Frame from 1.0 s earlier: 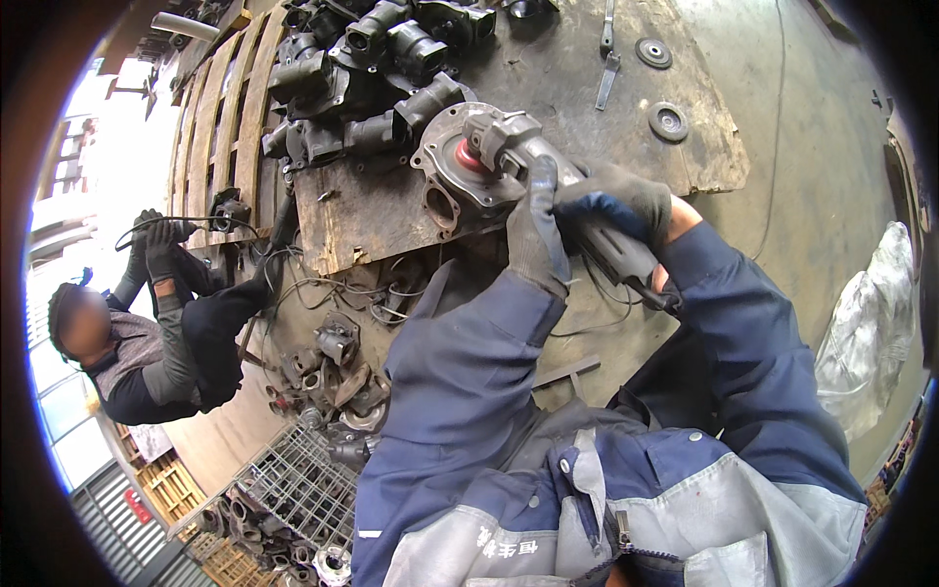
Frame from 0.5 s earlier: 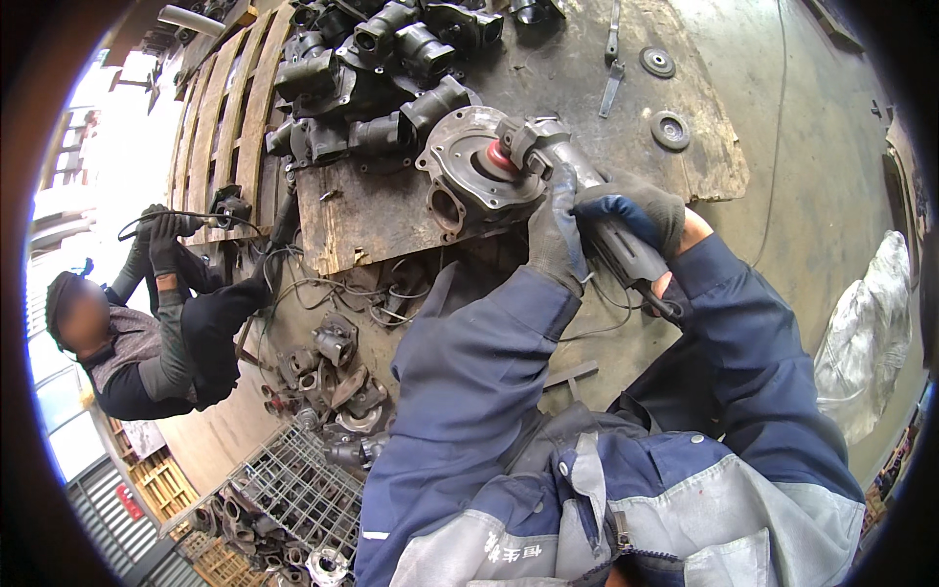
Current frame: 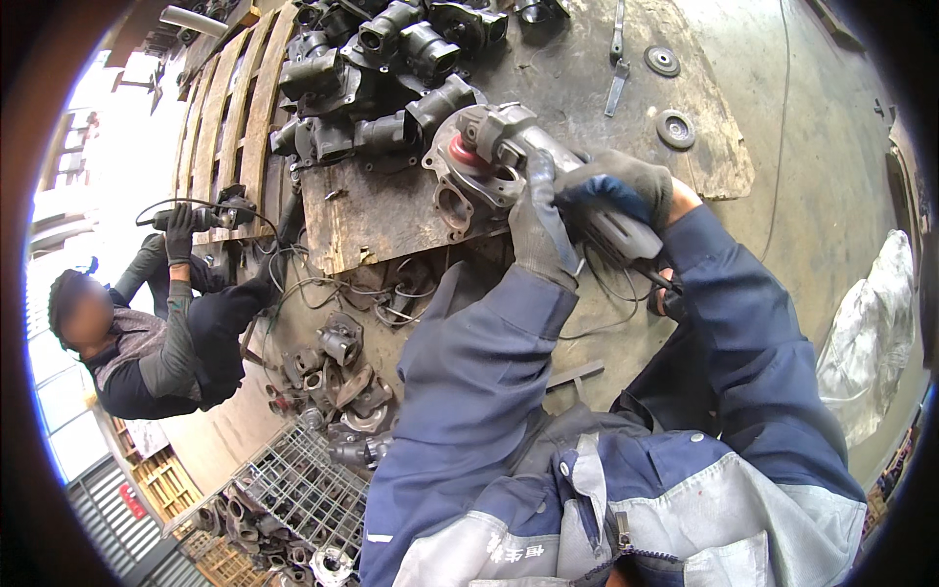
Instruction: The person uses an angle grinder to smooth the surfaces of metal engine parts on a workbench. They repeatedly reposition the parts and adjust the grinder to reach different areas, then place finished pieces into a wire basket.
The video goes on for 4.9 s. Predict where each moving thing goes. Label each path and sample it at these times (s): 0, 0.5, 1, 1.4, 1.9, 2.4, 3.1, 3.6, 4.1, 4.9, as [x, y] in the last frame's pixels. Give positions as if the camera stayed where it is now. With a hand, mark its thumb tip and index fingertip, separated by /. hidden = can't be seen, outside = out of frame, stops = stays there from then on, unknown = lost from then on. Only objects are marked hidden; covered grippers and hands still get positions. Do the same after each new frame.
gray angle grinder with red brush: [563, 176] [576, 163] [621, 216] [610, 232] [598, 213] [596, 224] [580, 173] [602, 197] [597, 200] [591, 180]
left hand: [533, 155]/[571, 152] [560, 145]/[585, 152] [609, 189]/[630, 196] [592, 205]/[618, 212] [571, 185]/[600, 194] [568, 193]/[596, 193] [561, 152]/[587, 157] [586, 176]/[604, 180] [578, 181]/[596, 181] [568, 162]/[588, 166]
right hand: [557, 189]/[547, 180] [583, 167]/[570, 169] [618, 217]/[604, 211] [603, 246]/[588, 224] [590, 225]/[578, 210] [585, 238]/[569, 213] [579, 183]/[570, 184] [603, 210]/[588, 202] [588, 221]/[574, 199] [586, 179]/[576, 183]

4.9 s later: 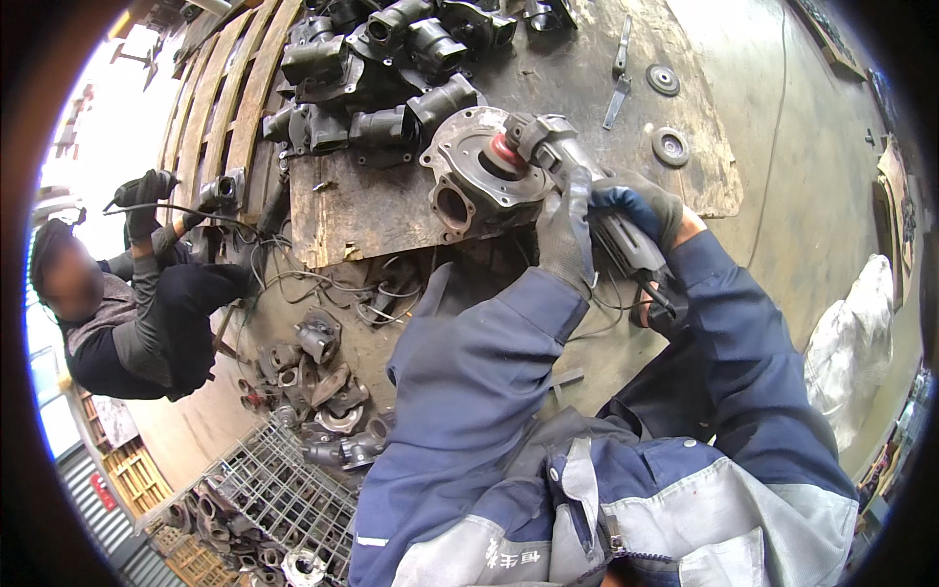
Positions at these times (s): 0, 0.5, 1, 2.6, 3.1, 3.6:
gray angle grinder with red brush: [594, 191] [602, 218] [619, 225] [659, 192] [744, 170] [747, 171]
left hand: [574, 171]/[591, 176] [591, 197]/[601, 198] [599, 203]/[613, 206] [631, 205]/[636, 188] [476, 227]/[500, 173] [478, 152]/[432, 173]
right hand: [590, 188]/[579, 192] [593, 231]/[579, 214] [607, 230]/[596, 210] [658, 214]/[642, 173] [753, 184]/[710, 155] [757, 181]/[717, 158]

